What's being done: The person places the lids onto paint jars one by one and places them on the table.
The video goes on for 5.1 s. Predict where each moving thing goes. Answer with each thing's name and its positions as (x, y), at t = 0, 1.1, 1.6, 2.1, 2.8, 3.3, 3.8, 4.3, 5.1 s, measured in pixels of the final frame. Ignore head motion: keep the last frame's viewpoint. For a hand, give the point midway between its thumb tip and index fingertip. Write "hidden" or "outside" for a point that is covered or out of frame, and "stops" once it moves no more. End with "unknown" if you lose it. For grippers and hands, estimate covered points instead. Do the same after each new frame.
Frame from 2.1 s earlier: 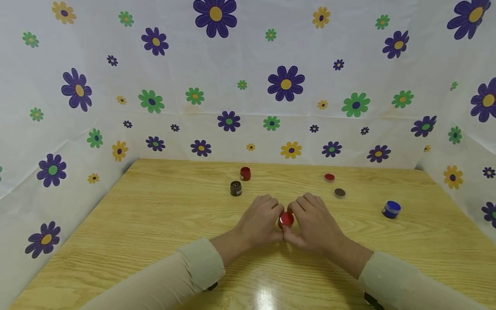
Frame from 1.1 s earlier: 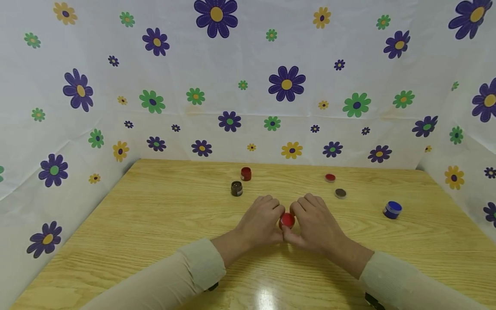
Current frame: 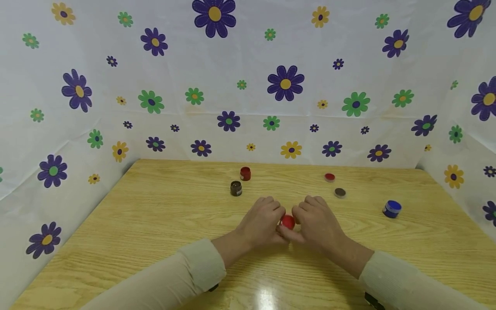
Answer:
left hand: (274, 223) (276, 220) (277, 223) (274, 220) (275, 222) (277, 228) (274, 222) (275, 224) (272, 233)

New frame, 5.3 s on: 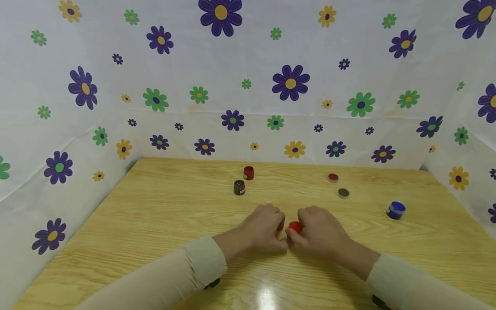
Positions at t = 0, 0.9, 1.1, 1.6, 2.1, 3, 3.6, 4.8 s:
bright red paint jar with lid: (295, 227) (333, 216) (339, 213) (358, 206) (365, 200) hidden hidden (365, 202)
dark brown paint jar: (239, 187) (239, 187) (239, 187) (239, 187) (239, 187) (241, 186) (251, 201) (282, 224)
dark brown jar lid: (343, 193) (343, 193) (343, 193) (343, 193) (343, 193) (342, 190) (343, 194) (301, 212)
left hand: (271, 231) (243, 218) (236, 213) (227, 206) (228, 195) (232, 189) (241, 202) (269, 223)
right hand: (286, 226) (318, 215) (324, 212) (342, 205) (350, 197) (330, 192) (328, 195) (289, 211)

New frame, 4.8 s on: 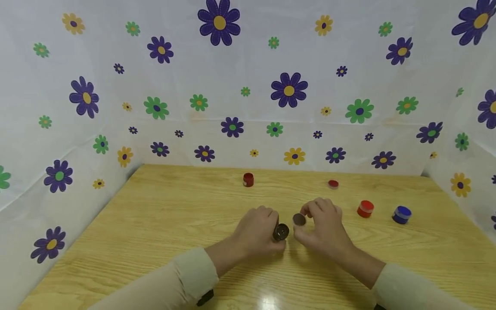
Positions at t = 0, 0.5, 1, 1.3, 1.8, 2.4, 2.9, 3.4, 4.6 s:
dark brown jar lid: (299, 220) (293, 226) (287, 230) stops
right hand: (288, 218) (284, 223) (279, 226) (278, 227) (278, 226) (280, 228) (280, 227) (279, 225) (281, 232)

